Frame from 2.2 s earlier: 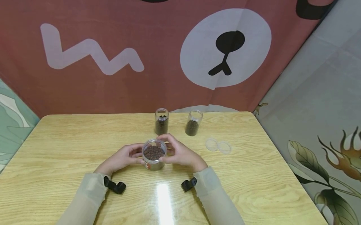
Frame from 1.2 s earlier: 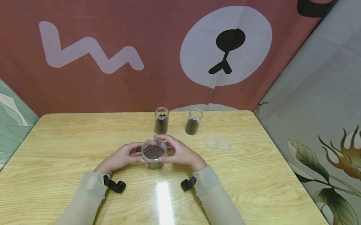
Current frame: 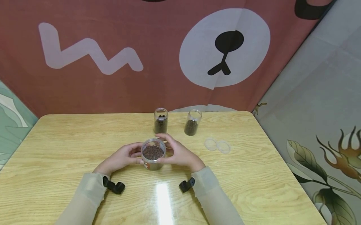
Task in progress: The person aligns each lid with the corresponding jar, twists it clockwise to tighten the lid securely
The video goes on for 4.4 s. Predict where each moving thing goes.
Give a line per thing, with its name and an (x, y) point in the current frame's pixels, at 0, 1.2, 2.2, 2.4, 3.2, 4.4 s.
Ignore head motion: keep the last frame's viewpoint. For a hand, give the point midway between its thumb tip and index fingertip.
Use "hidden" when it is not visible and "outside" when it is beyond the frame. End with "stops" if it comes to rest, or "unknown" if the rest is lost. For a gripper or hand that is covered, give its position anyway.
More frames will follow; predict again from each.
wide clear jar of dark grains: (153, 157) (153, 157) (153, 157) (153, 157) (143, 151) (128, 137)
wide clear lid: (153, 149) (153, 150) (153, 150) (153, 150) (143, 144) (128, 130)
left hand: (148, 153) (148, 153) (147, 153) (147, 153) (137, 147) (122, 136)
right hand: (157, 148) (156, 150) (161, 153) (161, 152) (151, 146) (137, 133)

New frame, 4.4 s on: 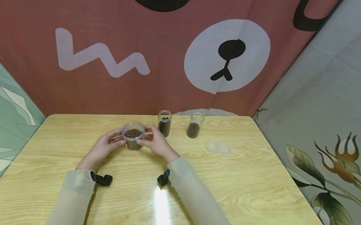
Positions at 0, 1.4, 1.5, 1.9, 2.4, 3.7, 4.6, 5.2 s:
wide clear jar of dark grains: (134, 137) (127, 131) stops
wide clear lid: (133, 130) (127, 123) stops
left hand: (127, 136) (118, 129) (118, 130) (117, 130) (113, 128) (124, 123) (150, 124) (159, 119)
right hand: (141, 134) (136, 129) (136, 129) (137, 130) (141, 131) (186, 119) (208, 126) (208, 137)

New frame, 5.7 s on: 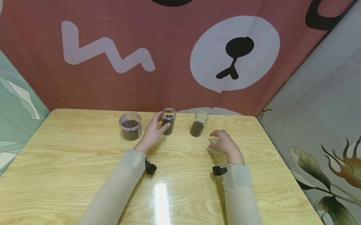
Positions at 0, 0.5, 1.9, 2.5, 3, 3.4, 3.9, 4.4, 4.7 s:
slim clear jar of dark beans: (168, 122) (169, 122) (171, 130) (169, 135) (169, 138) (169, 141) (168, 143) stops
small translucent plastic lid: (214, 146) (213, 146) (207, 140) (199, 132) (197, 130) (197, 129) (195, 129) (190, 129) (186, 128)
left hand: (167, 116) (168, 115) (171, 124) (169, 130) (169, 132) unknown
right hand: (211, 140) (211, 143) (206, 135) (199, 127) (199, 124) (198, 123) (198, 124) (194, 127) (190, 129)

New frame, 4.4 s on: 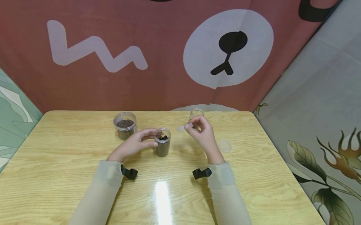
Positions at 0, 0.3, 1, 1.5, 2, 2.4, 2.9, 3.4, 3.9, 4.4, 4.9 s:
small translucent plastic lid: (184, 127) (180, 127) (173, 128) (168, 130) (163, 132) stops
right hand: (189, 125) (185, 127) (177, 131) (173, 134) (169, 137) (168, 138) (167, 139) (166, 132) (163, 134) stops

